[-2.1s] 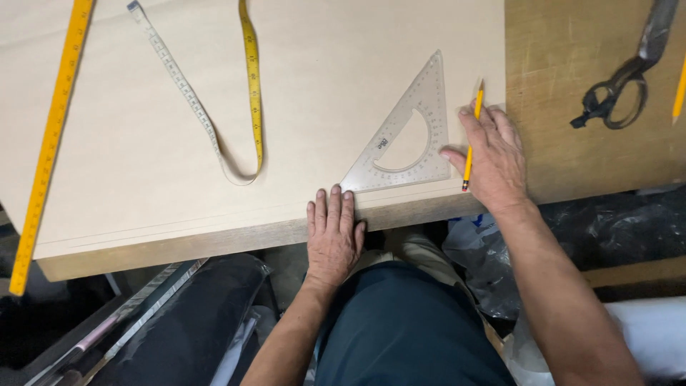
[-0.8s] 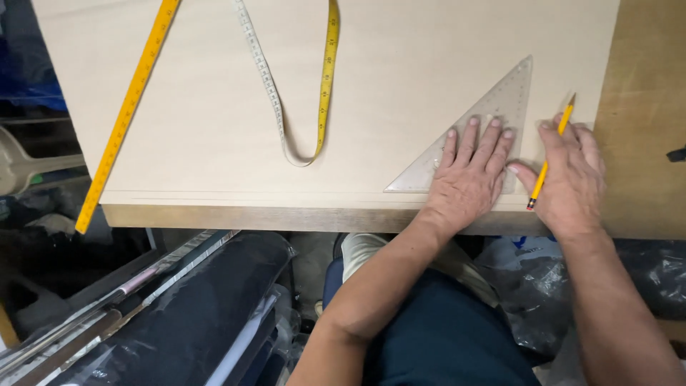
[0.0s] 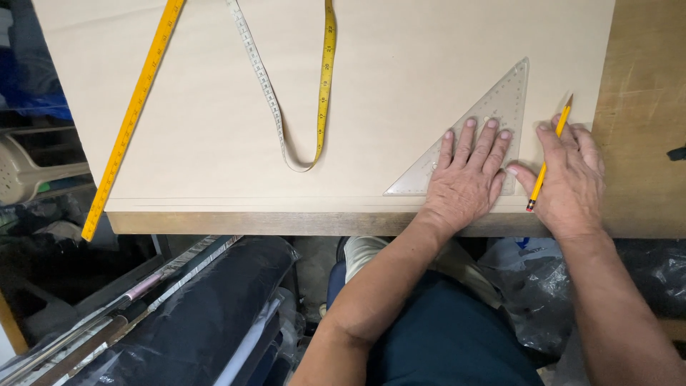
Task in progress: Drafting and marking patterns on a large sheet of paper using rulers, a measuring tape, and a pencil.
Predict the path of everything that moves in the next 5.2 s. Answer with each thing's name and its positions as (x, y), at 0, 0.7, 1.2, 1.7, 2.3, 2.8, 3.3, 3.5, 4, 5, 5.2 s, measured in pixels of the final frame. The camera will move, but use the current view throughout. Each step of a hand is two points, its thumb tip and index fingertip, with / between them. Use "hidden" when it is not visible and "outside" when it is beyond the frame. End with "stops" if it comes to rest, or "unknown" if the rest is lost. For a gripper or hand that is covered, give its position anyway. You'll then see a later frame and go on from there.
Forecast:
clear plastic set square: (482, 136) (470, 146) (468, 148) (468, 149) (466, 151) (446, 109) (460, 79) (468, 56) stops
yellow pencil with red eraser: (550, 153) (626, 161) (566, 125) (565, 131) (603, 246) (610, 146) (603, 86) (597, 86) (587, 87) stops
left hand: (504, 174)/(507, 133) (505, 172)/(510, 130) (505, 174)/(508, 131) (504, 175)/(508, 131) (499, 172)/(505, 124) (467, 123)/(461, 66) (513, 119)/(508, 46) (519, 100)/(519, 21) (517, 97)/(524, 18) stops
right hand: (512, 169)/(541, 127) (620, 150)/(622, 125) (556, 120)/(555, 95) (549, 130)/(545, 106) (591, 233)/(578, 205) (600, 131)/(592, 109) (586, 68)/(576, 49) (579, 71)/(568, 50) (569, 73)/(558, 51) stops

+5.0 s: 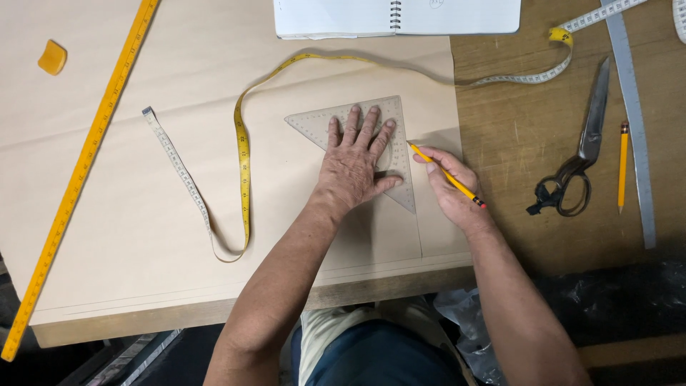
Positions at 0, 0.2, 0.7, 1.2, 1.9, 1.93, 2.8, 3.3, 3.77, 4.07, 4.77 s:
clear plastic set square: (367, 142) (366, 142) (367, 142) (365, 141) (340, 203) (338, 202) (156, 224) stops
yellow pencil with red eraser: (446, 175) (446, 176) (430, 133) (475, 230) (369, 235) (368, 234) (231, 263) (346, 320) (399, 305) (423, 297) (424, 275)
yellow and white measuring tape: (241, 129) (241, 129) (241, 129) (241, 129) (251, 142) (253, 140) (185, 119) (242, 134) (427, 243) (518, 240) (516, 261)
left hand: (403, 182)/(392, 123) (401, 182)/(391, 123) (400, 183)/(391, 123) (400, 183)/(389, 123) (214, 214)/(193, 210) (213, 213)/(190, 210) (151, 246)/(167, 241) (236, 217)/(206, 177) (401, 343)/(422, 332) (404, 296)/(428, 291) (392, 162)/(381, 162)
right hand: (430, 164)/(420, 147) (430, 164)/(420, 147) (414, 127)/(408, 107) (449, 226)/(431, 218) (373, 248)/(382, 214) (369, 246)/(381, 213) (208, 260)/(209, 242) (326, 314)/(311, 311) unknown

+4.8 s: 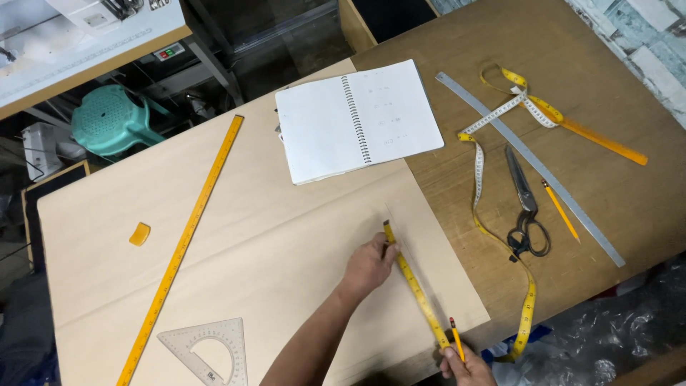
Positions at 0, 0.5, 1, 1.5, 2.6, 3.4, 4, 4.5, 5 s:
yellow pencil with red eraser: (458, 343) (457, 349) (454, 365) (466, 355) (469, 358) (474, 373) (494, 370) (472, 286) (436, 261)
yellow and white measuring tape: (528, 306) (527, 309) (523, 309) (423, 296) (423, 300) (429, 310) (431, 307) stops
left hand: (395, 245)/(387, 248) (402, 266)/(397, 240) (397, 271)/(393, 249) (407, 261)/(396, 233) (410, 267)/(398, 237) (419, 280)/(407, 251) stops
right hand: (447, 347)/(440, 352) (447, 355)/(439, 364) (447, 371)/(439, 382) (456, 358)/(453, 381) (457, 365)/(453, 375) (468, 381)/(460, 376) (486, 372)/(483, 365) (461, 275)/(447, 261) (418, 252)/(411, 243)

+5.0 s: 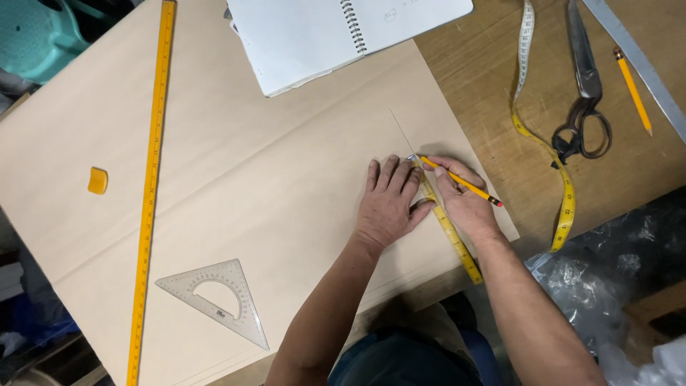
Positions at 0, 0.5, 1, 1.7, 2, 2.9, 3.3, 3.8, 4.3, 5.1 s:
yellow pencil with red eraser: (460, 180) (456, 179) (466, 184) (433, 220) (398, 187) (408, 169) (436, 192) (424, 192) (443, 202) (419, 292)
yellow and white measuring tape: (448, 228) (447, 227) (447, 226) (414, 260) (419, 248) (419, 243) (419, 245) (420, 247) (418, 248) (343, 264)
left hand: (434, 204)/(420, 169) (434, 204)/(419, 169) (435, 204)/(419, 170) (358, 187)/(358, 183) (376, 178)/(371, 177) (364, 169)/(355, 171) (366, 169)/(355, 170) (366, 167)/(355, 168) (364, 167)/(354, 168) (271, 214)/(281, 215)
right hand: (436, 171)/(427, 159) (435, 169)/(426, 158) (447, 165)/(439, 155) (441, 224)/(433, 206) (411, 194)/(402, 165) (414, 175)/(407, 150) (421, 184)/(406, 169) (409, 182)/(394, 168) (427, 192)/(407, 178) (396, 294)/(404, 260)

